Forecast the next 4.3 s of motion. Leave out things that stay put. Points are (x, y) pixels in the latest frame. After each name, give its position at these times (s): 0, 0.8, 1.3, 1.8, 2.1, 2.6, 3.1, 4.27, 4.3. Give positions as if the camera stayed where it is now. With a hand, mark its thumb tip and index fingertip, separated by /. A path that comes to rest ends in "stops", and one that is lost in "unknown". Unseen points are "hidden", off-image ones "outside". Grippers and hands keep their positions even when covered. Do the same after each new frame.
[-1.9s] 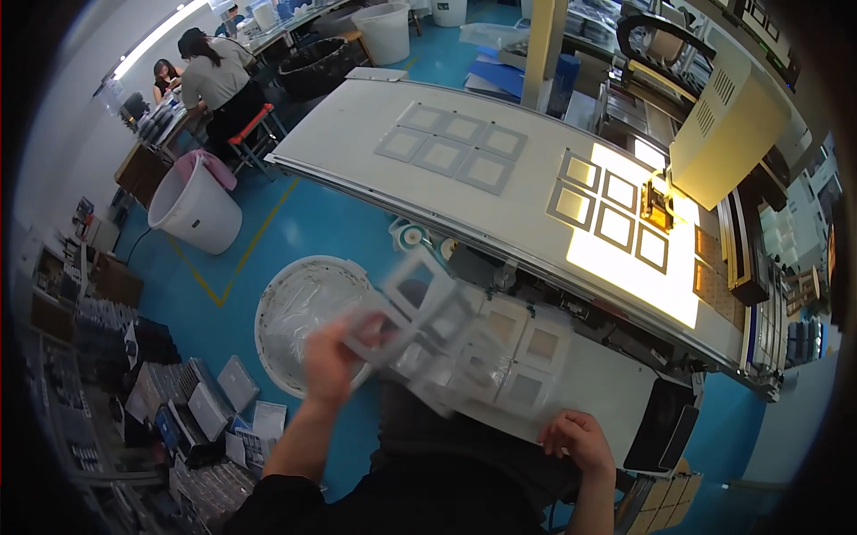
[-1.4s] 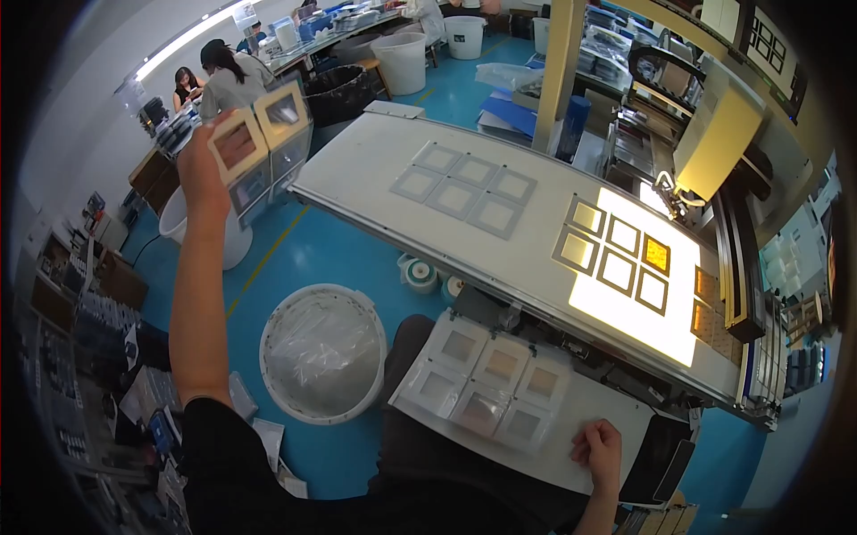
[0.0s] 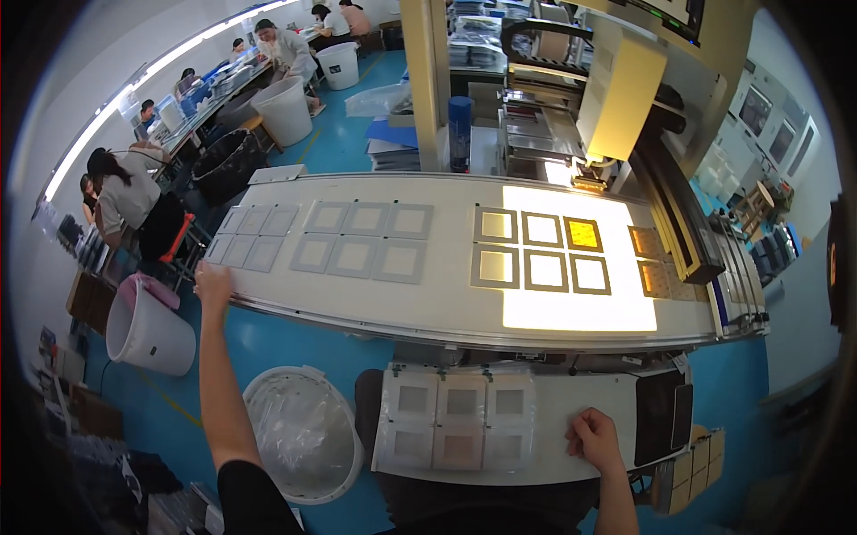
gray six-window frame sheet: (252, 238) (218, 235) (278, 234) stops
tan six-panel sheet: (734, 274) (734, 274) (734, 274) (738, 269) (750, 266) (829, 306) (753, 450) (690, 461) (690, 462)
left hand: (212, 269)/(197, 264) (222, 277)/(208, 274) (445, 449)/(423, 417) (483, 479)/(481, 455) (488, 478)/(488, 453) (500, 478)/(510, 453) stops
right hand: (578, 420)/(578, 428) (584, 419)/(581, 426) (768, 287)/(772, 289) (748, 289)/(747, 295) (760, 278)/(762, 281) unknown

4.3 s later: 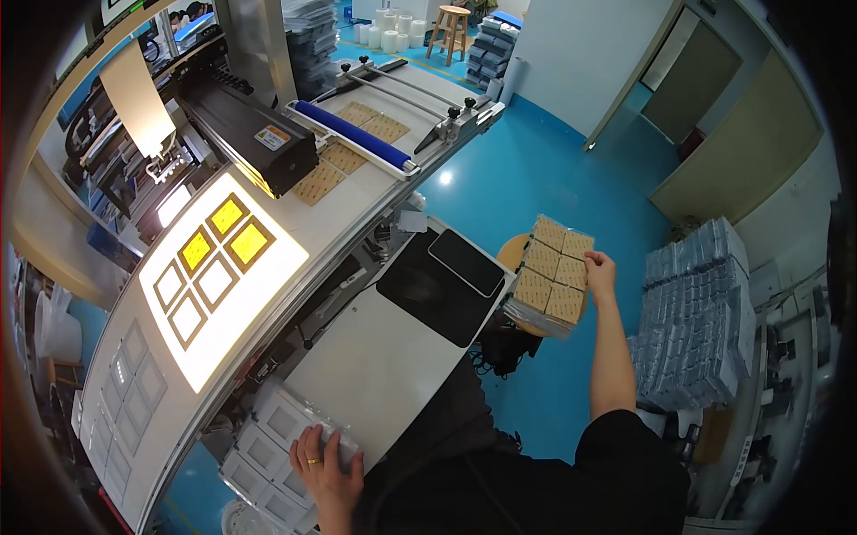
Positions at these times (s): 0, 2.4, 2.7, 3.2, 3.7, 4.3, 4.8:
gray six-window frame sheet: (279, 457) (279, 457) (284, 472) (291, 481) (295, 485) (305, 482) (302, 484)
clear plastic film: hidden (265, 476) (263, 482) (259, 478) outside outside outside
left hand: (362, 459)/(341, 436) (338, 449)/(332, 447) (286, 448)/(283, 448) (224, 453)/(223, 453) outside outside outside
right hand: (592, 257)/(589, 255) (359, 447)/(362, 439) (358, 447)/(368, 445) (353, 447)/(364, 448) (355, 442)/(368, 444) (361, 431)/(374, 433) (365, 435)/(382, 438)

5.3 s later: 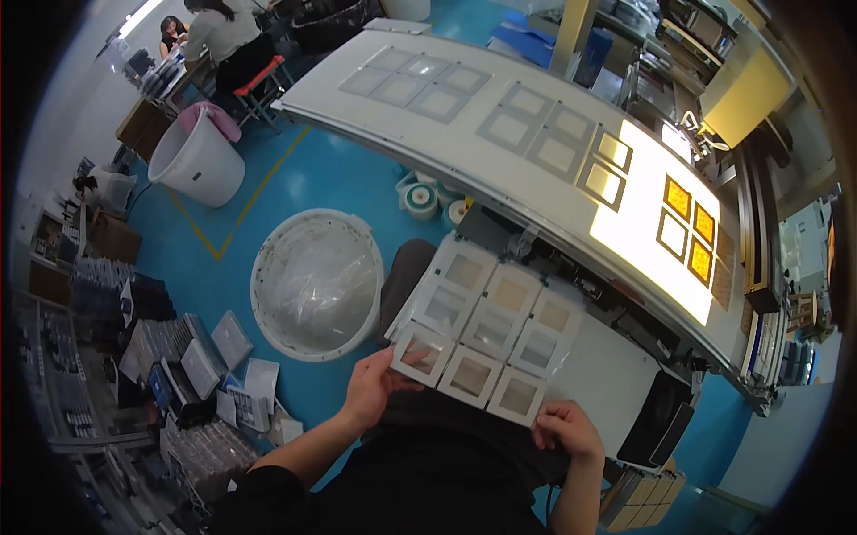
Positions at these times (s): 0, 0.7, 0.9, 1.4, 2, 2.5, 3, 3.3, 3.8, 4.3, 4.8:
gray six-window frame sheet: (482, 348) (463, 315) (460, 315) (460, 313) (463, 314) (458, 312) (422, 287) (229, 164) (221, 29) (320, 63) (325, 60)
left hand: (389, 350)/(417, 343) (375, 271)/(404, 259) (374, 266)/(403, 255) (372, 268)/(396, 259) (375, 271)/(395, 261) (369, 269)/(394, 260) (324, 252)/(351, 241) (165, 181)/(185, 162) (182, 33)/(199, 20) (269, 68)/(281, 62) (277, 63)/(289, 57)
right hand: (543, 419)/(539, 430) (592, 354)/(592, 367) (590, 354)/(591, 365) (588, 353)/(589, 363) (590, 354)/(591, 363) (589, 354)/(589, 364) (567, 346)/(569, 361) (544, 341)/(547, 352) stops

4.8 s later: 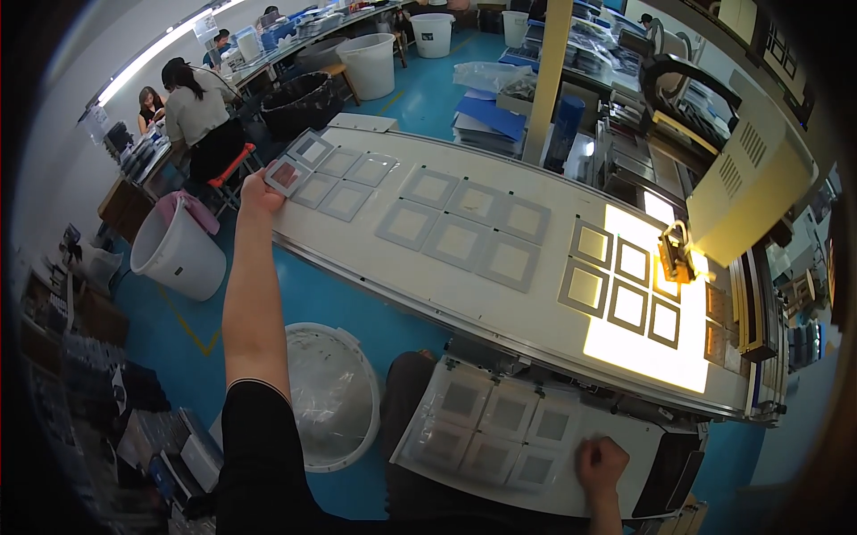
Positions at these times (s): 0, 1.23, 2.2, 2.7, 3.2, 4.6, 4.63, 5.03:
gray six-window frame sheet: (328, 177) (410, 183) (374, 182) (386, 191) stops
tan six-panel sheet: (778, 368) (778, 368) (788, 355) hidden (663, 534) (684, 534) stops
left hand: (265, 169)/(278, 161) (295, 200)/(273, 190) (265, 207)/(269, 182) unknown

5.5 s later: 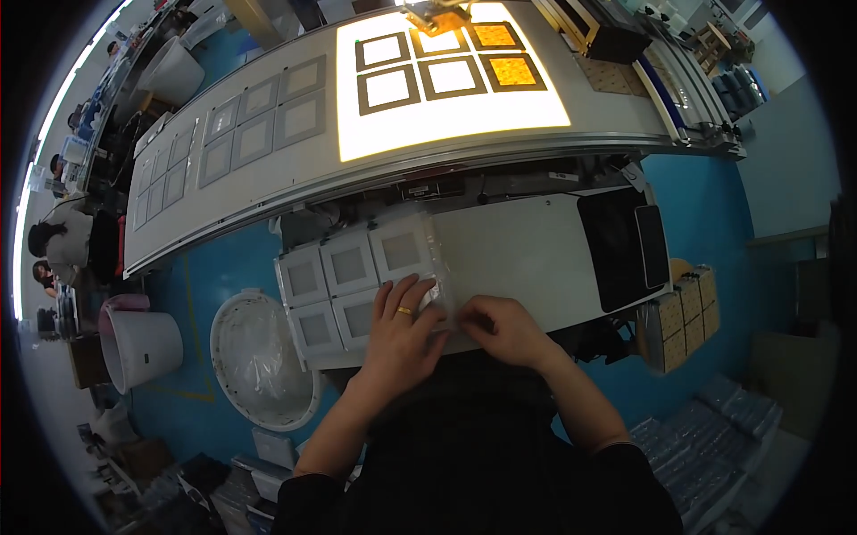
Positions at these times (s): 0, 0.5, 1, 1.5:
clear plastic film: (364, 290) (362, 289) (364, 288) (380, 278)
left hand: (444, 335)/(444, 318) (439, 325)/(436, 320) (437, 318)/(434, 312) (377, 258)/(378, 248)
right hand: (469, 328)/(468, 319) (455, 335)/(466, 324) (450, 330)/(465, 319) (452, 325)/(463, 322)

